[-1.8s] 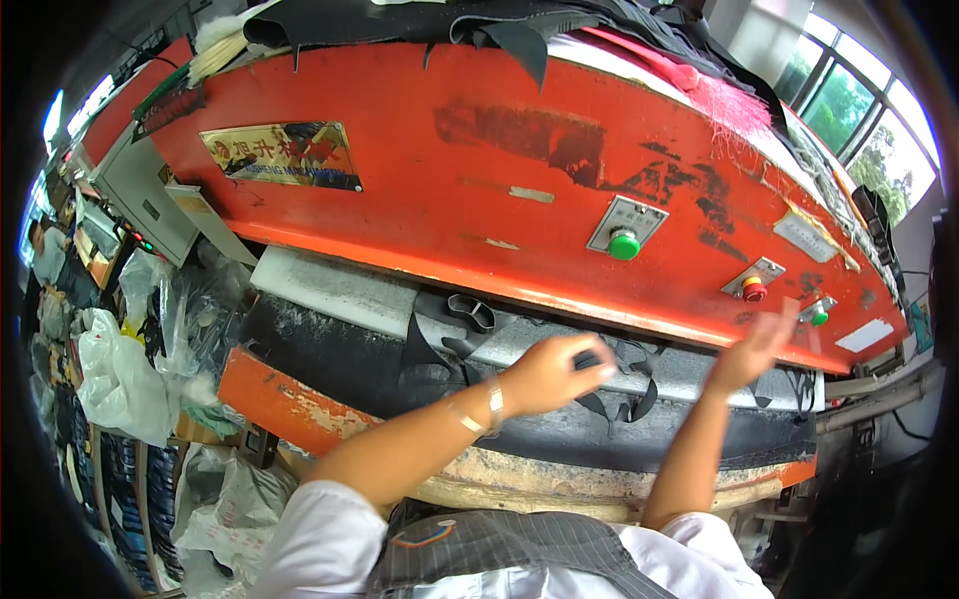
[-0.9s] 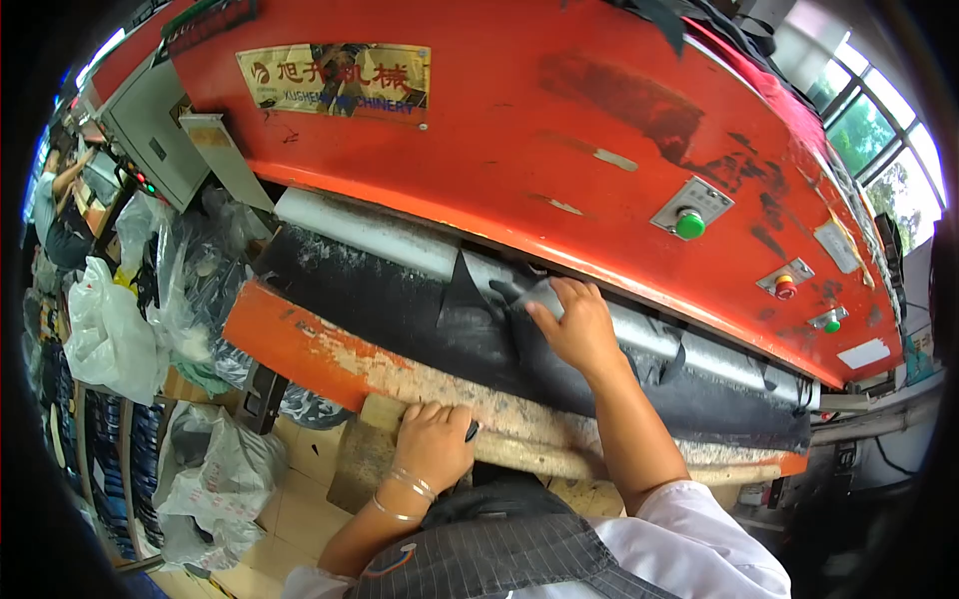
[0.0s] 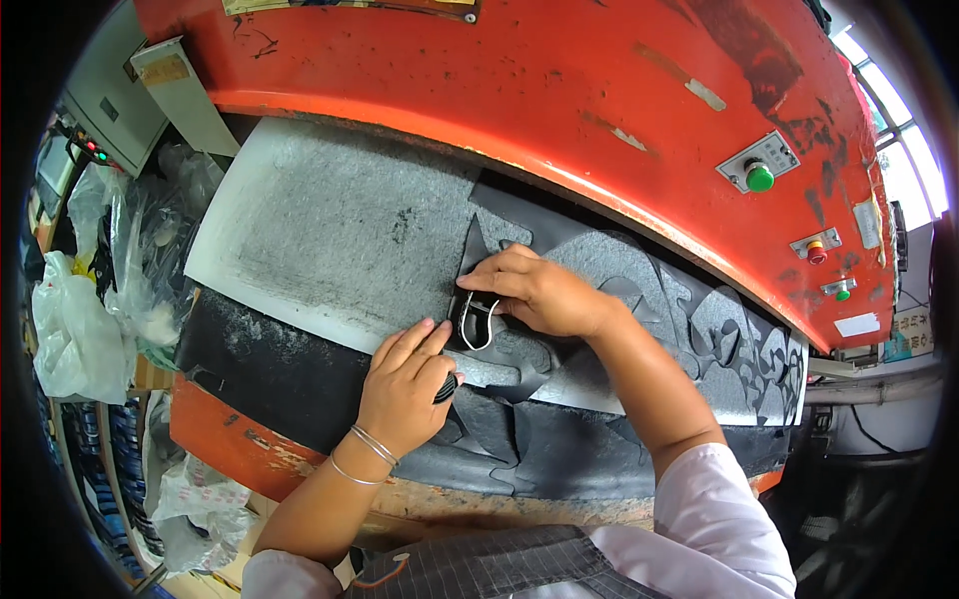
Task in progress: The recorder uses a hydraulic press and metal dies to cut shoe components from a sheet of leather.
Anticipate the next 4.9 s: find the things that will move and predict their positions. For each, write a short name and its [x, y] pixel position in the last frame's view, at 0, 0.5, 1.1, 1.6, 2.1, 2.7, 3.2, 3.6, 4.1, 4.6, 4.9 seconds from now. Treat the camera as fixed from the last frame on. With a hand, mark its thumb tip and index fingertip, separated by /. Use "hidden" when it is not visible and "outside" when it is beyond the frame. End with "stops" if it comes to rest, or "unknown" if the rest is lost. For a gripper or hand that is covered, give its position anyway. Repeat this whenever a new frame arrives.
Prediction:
small metal cutting die: [477, 317] [607, 416] [607, 416] [533, 412] [498, 408] [507, 237] [510, 238] hidden hidden hidden [558, 236]
sliding press table with white cutting board: [479, 374] [479, 374] [479, 374] [549, 338] [508, 385] [508, 385] [508, 385] [508, 385] [508, 385] [530, 383] [557, 378]
stack of small black leather cutouts: [447, 388] [582, 359] [573, 396] [466, 439] [452, 476] [437, 516] [432, 510] [551, 442] [685, 294] [440, 486] [424, 481]
left hand: [460, 379]/[447, 371] [599, 365]/[586, 351] [573, 403]/[561, 387] [473, 445]/[460, 440] [428, 449]/[420, 435] [454, 524]/[440, 509] [455, 524]/[442, 509] [577, 456]/[567, 445] [690, 307]/[679, 292] [452, 494]/[434, 485] [432, 490]/[416, 477]
right hand: [504, 310]/[466, 290] [823, 311]/[826, 301] [847, 329]/[844, 325] [464, 289]/[443, 265] [479, 358]/[455, 339] [497, 243]/[510, 204] [492, 242]/[515, 205] [582, 322]/[635, 283] [833, 303]/[830, 303] [602, 297]/[612, 272] [490, 225]/[513, 209]

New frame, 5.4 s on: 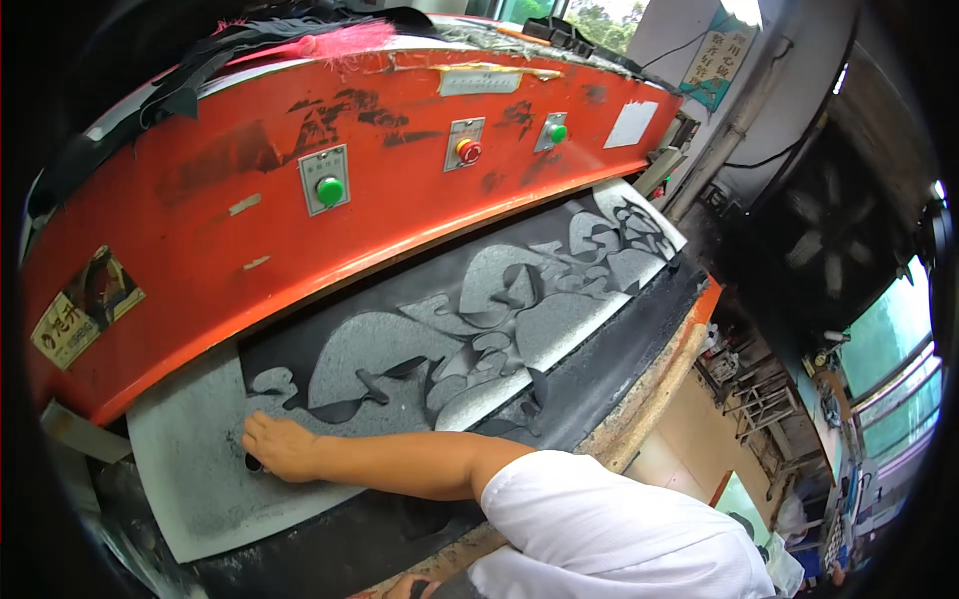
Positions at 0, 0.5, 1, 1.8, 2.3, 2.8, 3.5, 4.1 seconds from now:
small metal cutting die: [255, 454] [444, 570] [649, 400] [666, 402] [676, 403] stops
black leather sheet: [465, 322] [465, 322] [465, 322] [465, 322] [465, 322] [472, 344] [468, 341] [494, 320]
stack of small black leather cutouts: [418, 589] outside outside hidden hidden hidden hidden hidden
left hand: [419, 578]/[407, 566] [401, 577]/[387, 559] outside outside [229, 512]/[225, 515] [217, 424]/[207, 438] [263, 480]/[259, 500] [242, 528]/[239, 542]
right hand: [268, 465]/[255, 440] [435, 580]/[423, 570] [617, 399]/[589, 388] [490, 178]/[477, 165] [608, 223]/[613, 212] [600, 229]/[597, 228] [637, 257]/[620, 240] [661, 325]/[654, 311]

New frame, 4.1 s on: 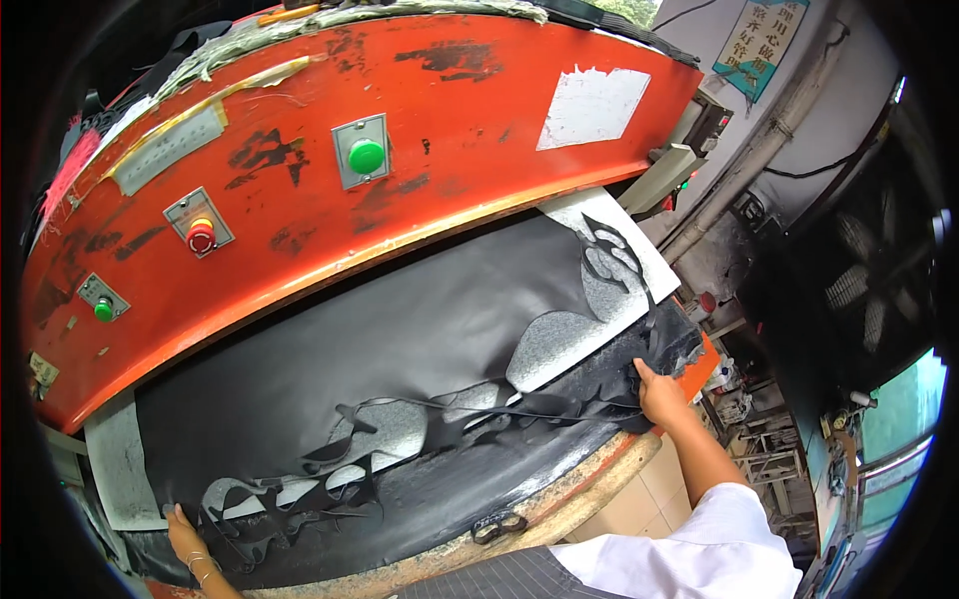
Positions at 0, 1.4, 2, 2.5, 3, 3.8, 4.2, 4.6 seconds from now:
large arched metal cutting die: hidden hidden [269, 439] [288, 428] [281, 431] [248, 446] [244, 439] [242, 433]
black leather sheet: [405, 359] [332, 474] [334, 461] stops
left hand: [177, 498]/[177, 508] [366, 558]/[335, 538] [238, 459]/[214, 433] [246, 443]/[213, 412] [226, 433]/[203, 399] [200, 453]/[184, 428] [225, 344]/[231, 375] [294, 549]/[293, 555]
right hand: [646, 380]/[642, 358] [721, 70]/[716, 52] [315, 492]/[307, 486] [325, 484]/[310, 472] [334, 465]/[336, 438] [317, 464]/[312, 419] [644, 131]/[656, 140] [675, 164]/[684, 147]

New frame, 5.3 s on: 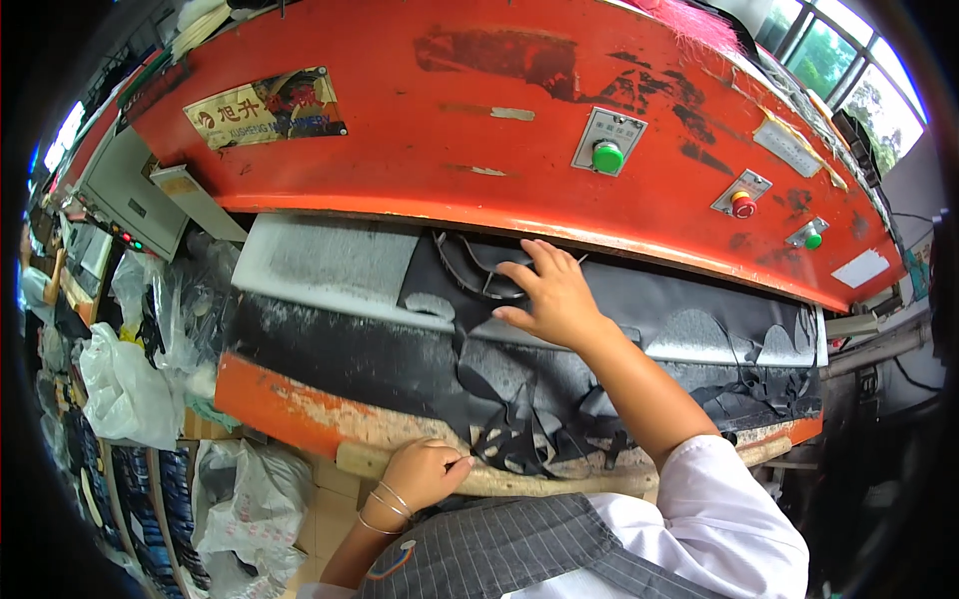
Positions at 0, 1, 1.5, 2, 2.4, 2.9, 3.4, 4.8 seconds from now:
large arched metal cutting die: [487, 267] [416, 375] [497, 294] [534, 255] [536, 267] [539, 264] [539, 263] hidden
sliding press table with white cutting board: [509, 367] [538, 338] [538, 338] [538, 338] [538, 338] [538, 338] [538, 338] [562, 356]
curved black leather cutout: hidden [431, 420] [323, 373] hidden hidden hidden hidden hidden
left hand: [466, 462]/[458, 461] [353, 333]/[414, 345] [311, 350]/[315, 362] [415, 281]/[414, 255] [426, 279]/[431, 263] [430, 272]/[431, 259] [427, 273]/[426, 262] [557, 435]/[547, 435]
right hand: [501, 315]/[503, 269] [435, 364]/[407, 317] [574, 268]/[575, 261] [601, 254]/[598, 254] [596, 317]/[614, 271] [599, 334]/[619, 286] [597, 327]/[615, 283] [566, 465]/[564, 430]

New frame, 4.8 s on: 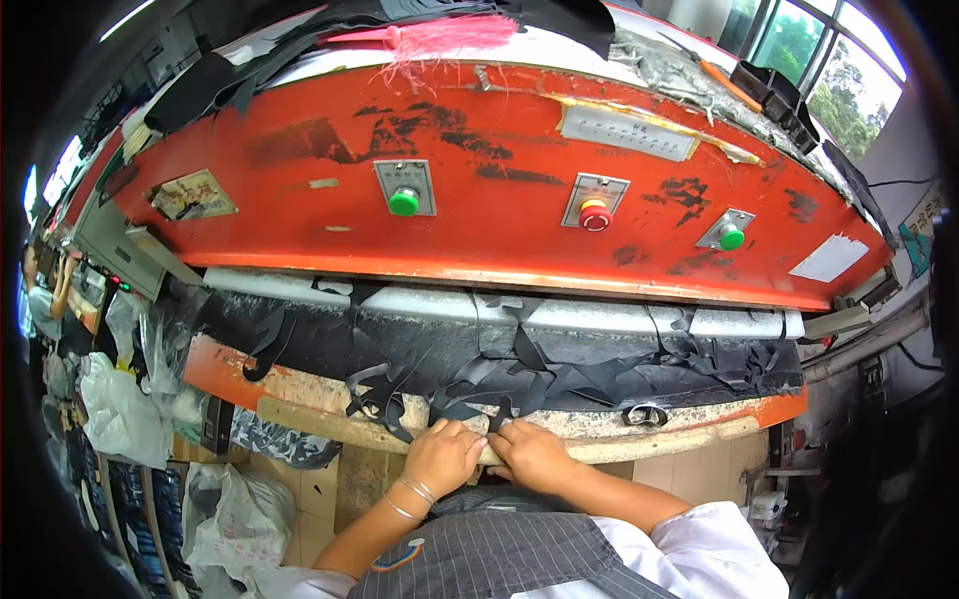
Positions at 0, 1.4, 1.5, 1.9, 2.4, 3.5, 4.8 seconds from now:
large arched metal cutting die: hidden [457, 383] [455, 368] [489, 360] [531, 378] [558, 297] hidden
sliding press table with white cutting board: [487, 367] [510, 393] stops
curved black leather cutout: hidden [460, 432] [466, 423] [498, 408] [399, 419] hidden hidden
left hand: [483, 444]/[476, 443] [396, 386]/[471, 411] [404, 384]/[472, 398] [471, 417]/[506, 394] [364, 417]/[401, 421] [506, 341]/[502, 329] [475, 358]/[455, 374]
right hand: [496, 474]/[492, 439] [500, 442]/[503, 392] [469, 475]/[489, 410] [505, 469]/[501, 427] [544, 445]/[519, 411] [583, 349]/[604, 320] [665, 314]/[690, 288]

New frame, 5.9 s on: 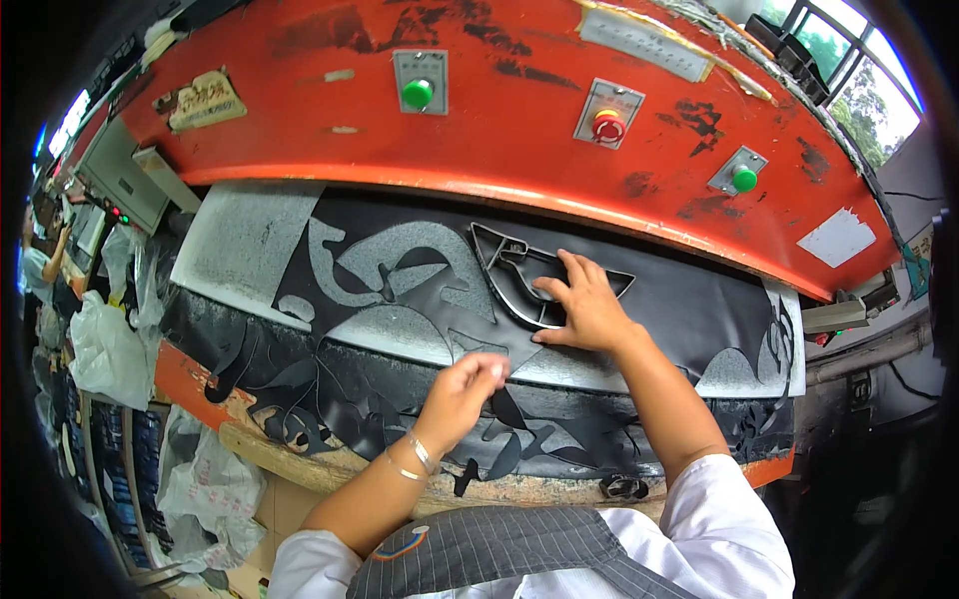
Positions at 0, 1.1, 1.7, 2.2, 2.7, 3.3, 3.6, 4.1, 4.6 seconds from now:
large arched metal cutting die: [539, 277] [556, 430] [569, 268] [568, 264] [569, 260] [599, 289] [583, 283] [561, 274] [542, 267]
sliding press table with white cutting board: [465, 382] [465, 382] [465, 382] [465, 382] [465, 382] [465, 382] [465, 382] [533, 402] [532, 387]
curved black leather cutout: [517, 289] [488, 436] hidden hidden hidden hidden hidden hidden hidden
left hand: [499, 366]/[508, 360] [476, 383]/[495, 398] [425, 303]/[416, 271] [456, 279]/[455, 267] [447, 273]/[444, 262] [382, 184]/[386, 186] [401, 208]/[385, 234] [502, 484]/[493, 475] [501, 466]/[492, 469]
right hand: [543, 331]/[542, 275] [578, 432]/[584, 426] [621, 270]/[620, 281] [610, 303]/[623, 267] [613, 321]/[634, 276] [725, 243]/[740, 238] [701, 275]/[708, 279] [520, 499]/[516, 480] [573, 325]/[600, 270]

